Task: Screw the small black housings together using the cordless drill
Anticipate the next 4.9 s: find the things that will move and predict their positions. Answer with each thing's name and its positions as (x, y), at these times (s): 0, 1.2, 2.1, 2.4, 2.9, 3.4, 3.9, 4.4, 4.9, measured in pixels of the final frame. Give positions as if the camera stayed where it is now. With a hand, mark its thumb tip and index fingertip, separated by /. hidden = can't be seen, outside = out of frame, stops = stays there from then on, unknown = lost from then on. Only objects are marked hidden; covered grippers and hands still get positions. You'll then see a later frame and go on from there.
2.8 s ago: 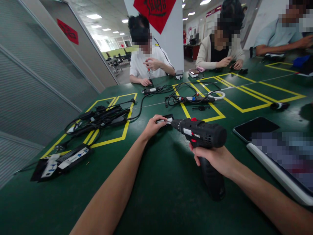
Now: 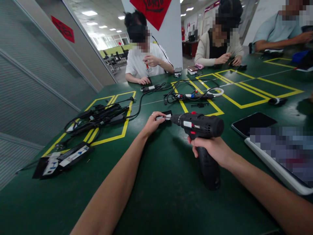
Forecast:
black cordless drill: (203, 135) (202, 136) (202, 136) (202, 137) (200, 137) (191, 134) (193, 133) stops
right hand: (192, 143)/(190, 143) (191, 144)/(189, 144) (191, 144)/(189, 144) (191, 144)/(189, 145) (189, 145)/(187, 144) (179, 141)/(178, 141) (181, 140)/(180, 140) stops

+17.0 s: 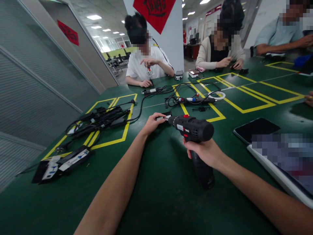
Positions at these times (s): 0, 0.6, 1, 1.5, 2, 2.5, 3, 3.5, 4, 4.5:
right hand: (185, 146)/(184, 146) (185, 145)/(183, 146) (185, 146)/(184, 146) (185, 146)/(184, 146) (188, 144)/(184, 143) (193, 144)/(188, 144) (192, 143)/(187, 143) (187, 147)/(186, 148) stops

